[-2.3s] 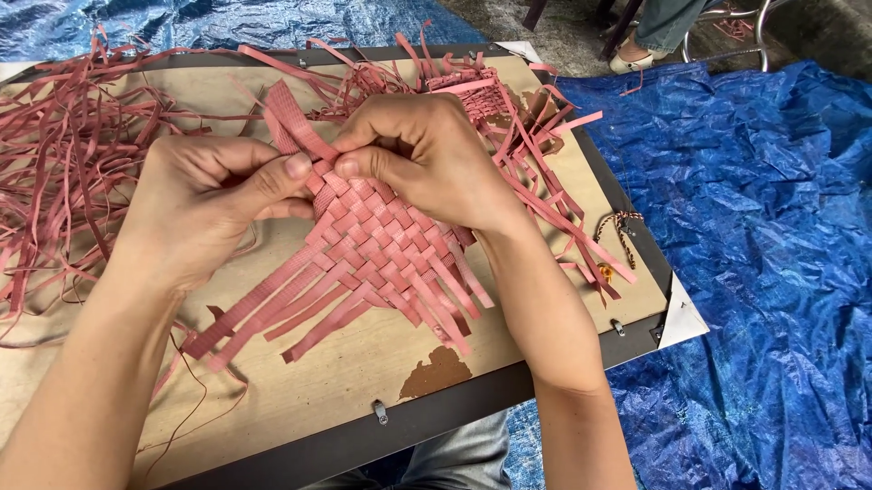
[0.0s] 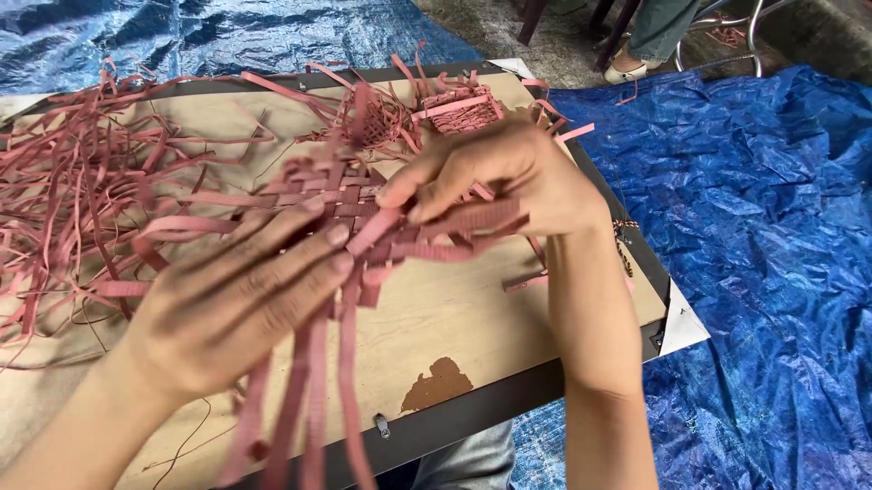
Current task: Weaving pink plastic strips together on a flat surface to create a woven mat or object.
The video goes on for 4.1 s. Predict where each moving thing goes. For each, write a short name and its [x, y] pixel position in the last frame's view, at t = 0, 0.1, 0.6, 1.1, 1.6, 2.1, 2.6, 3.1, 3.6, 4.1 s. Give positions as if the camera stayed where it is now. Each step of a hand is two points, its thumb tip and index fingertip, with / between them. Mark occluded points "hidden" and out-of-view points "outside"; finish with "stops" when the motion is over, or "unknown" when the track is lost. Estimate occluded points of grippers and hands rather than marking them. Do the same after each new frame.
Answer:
pink woven mat: [331, 225] [319, 227] [340, 273] [343, 274] [345, 278] [340, 279] [340, 279] [341, 278] [345, 277] [350, 273]
left hand: [322, 298]/[333, 264] [320, 307]/[350, 278] [343, 326]/[375, 307] [351, 325]/[369, 304] [357, 331]/[373, 305] [353, 327]/[371, 305] [354, 327]/[371, 305] [355, 319]/[370, 305] [365, 322]/[379, 305] [364, 323]/[382, 303]
right hand: [428, 226]/[420, 216] [434, 246]/[411, 239] [399, 288]/[378, 275] [398, 281]/[405, 284] [401, 278]/[406, 281] [389, 268]/[399, 268] [398, 270]/[402, 271] [395, 265]/[395, 271] [405, 271]/[395, 269] [401, 267]/[400, 265]

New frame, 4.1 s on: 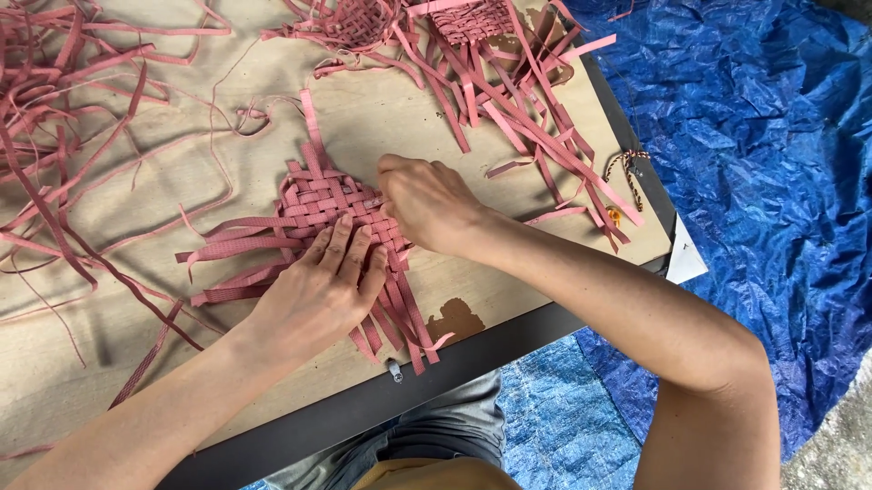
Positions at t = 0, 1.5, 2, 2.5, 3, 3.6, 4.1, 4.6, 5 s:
pink woven mat: [337, 220] [342, 234] [332, 239] [332, 250] [328, 251] [327, 252] [325, 258] stops
left hand: [357, 279]/[378, 256] [367, 234]/[357, 191] [359, 216]/[353, 191] [337, 218]/[348, 208] [329, 227]/[345, 215] [340, 230]/[338, 217] [351, 234]/[343, 219] [355, 246]/[364, 217] [357, 250]/[362, 222]
right hand: [396, 212]/[394, 210] [389, 206]/[400, 204] [381, 207]/[396, 211] [384, 208]/[393, 219] [395, 227]/[386, 221] [387, 224]/[378, 204] [384, 227]/[373, 205] [387, 225]/[379, 207] [391, 223]/[370, 202]

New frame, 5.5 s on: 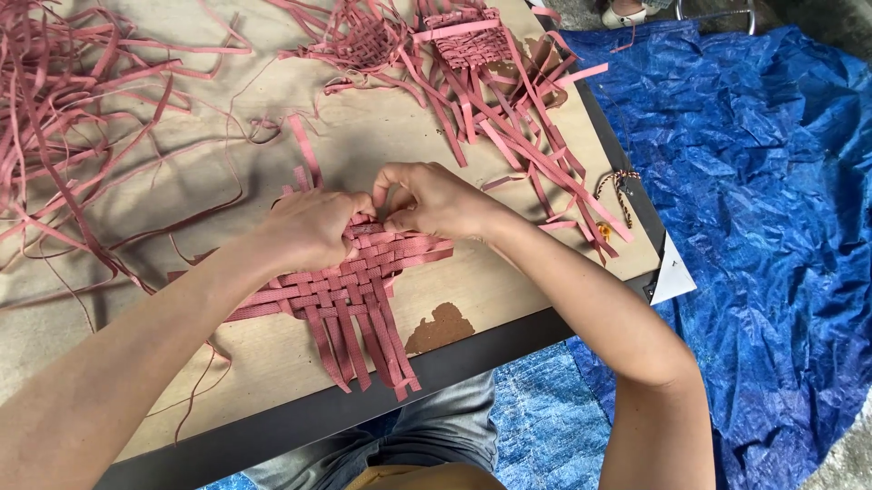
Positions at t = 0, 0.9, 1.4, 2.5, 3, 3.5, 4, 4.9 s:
pink woven mat: [334, 259] [342, 262] [337, 266] [343, 211] [299, 92] [301, 152] [300, 191] [294, 232]
left hand: [353, 247]/[366, 217] [332, 356]/[344, 246] [326, 393]/[341, 261] [253, 410]/[304, 231] [212, 59]/[128, 183] [249, 135]/[170, 193] [244, 151]/[239, 148] [321, 175]/[312, 170]
right hand: [387, 232]/[377, 211] [407, 252]/[395, 226] [393, 253]/[376, 243] [403, 188]/[389, 178] [411, 48]/[386, 44] [351, 101]/[377, 127] [352, 158]/[362, 155] [345, 170]/[346, 181]

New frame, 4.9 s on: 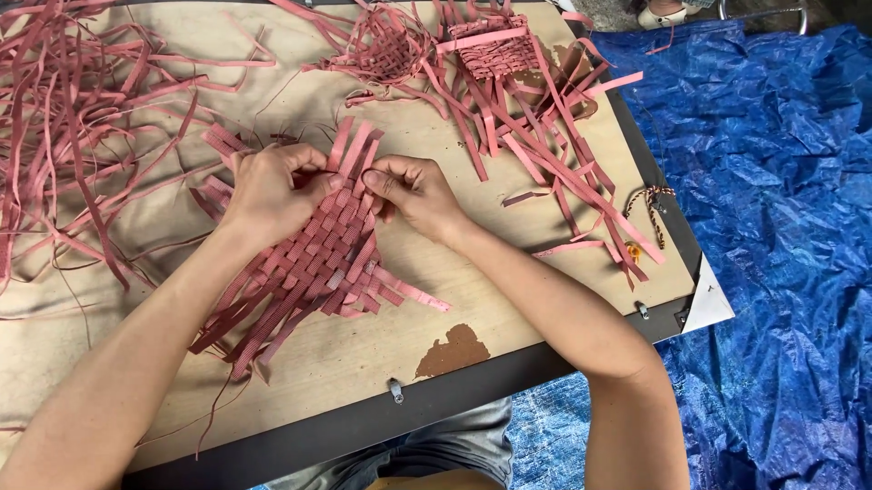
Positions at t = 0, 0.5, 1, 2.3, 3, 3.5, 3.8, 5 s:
pink woven mat: [311, 238] [308, 242] [296, 237] [276, 208] [269, 211] stops
left hand: [338, 182]/[330, 176] [337, 194]/[331, 181] [316, 171]/[322, 169] [261, 124]/[265, 115] [262, 126]/[265, 132] [282, 134]/[257, 116] [286, 135]/[252, 126] [280, 125]/[244, 112]
right hand: [362, 176]/[364, 187] [362, 184]/[367, 178] [351, 159]/[376, 129] [298, 122]/[294, 105] [302, 122]/[306, 99] [302, 126]/[303, 114] [302, 136]/[303, 93] [298, 126]/[313, 94]

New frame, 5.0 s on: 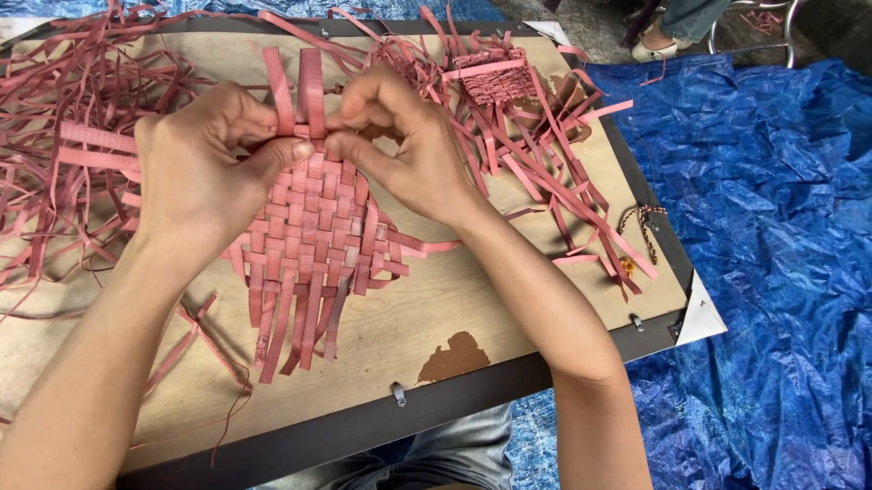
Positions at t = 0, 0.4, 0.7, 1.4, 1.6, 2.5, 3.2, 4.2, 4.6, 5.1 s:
pink woven mat: [300, 222] [299, 225] [297, 223] [331, 245] [333, 249] [324, 247] [312, 242] [289, 243] [270, 249] [259, 246]
left hand: [310, 142]/[280, 131] [305, 152]/[280, 135] [293, 155]/[279, 135] [323, 182]/[318, 167] [324, 184]/[326, 172] [338, 183]/[321, 152] [314, 171]/[313, 141] [295, 161]/[308, 157] [251, 197]/[307, 156] [229, 185]/[283, 143]
right hand: [327, 143]/[343, 116] [319, 156]/[306, 107] [320, 150]/[305, 99] [337, 143]/[327, 84] [339, 150]/[334, 143] [354, 181]/[354, 169] [344, 171]/[349, 166] [333, 177]/[335, 164] [335, 171]/[326, 166] [333, 162]/[353, 155]

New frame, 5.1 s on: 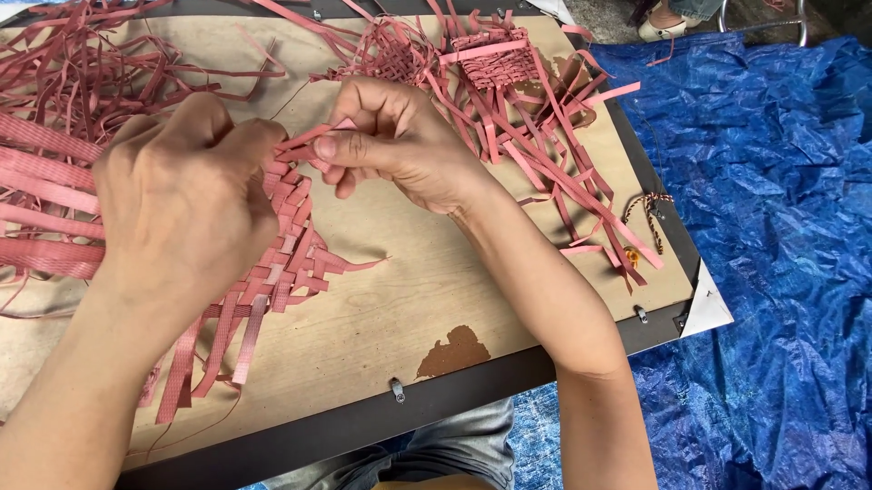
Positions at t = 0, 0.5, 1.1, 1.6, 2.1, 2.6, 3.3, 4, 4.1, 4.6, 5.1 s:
pink woven mat: [243, 242] [226, 228] [252, 246] [260, 244] [273, 236] [269, 238] [280, 233] [277, 239] [279, 242] [284, 254] [292, 257]
left hand: [210, 179]/[266, 133] [217, 127]/[243, 112] [241, 159]/[282, 132] [261, 144]/[281, 128] [276, 135]/[285, 114] [261, 143]/[275, 137] [281, 144]/[277, 144] [270, 138]/[281, 156] [280, 143]/[289, 154] [297, 158]/[308, 142] [308, 170]/[272, 186]
right hand: [317, 153]/[339, 145] [308, 166]/[338, 155] [313, 130]/[329, 101] [304, 132]/[313, 116] [308, 141]/[320, 124] [312, 156]/[319, 137] [313, 133]/[329, 142] [318, 140]/[315, 140] [316, 152]/[319, 140] [300, 157]/[318, 145] [309, 160]/[329, 156]

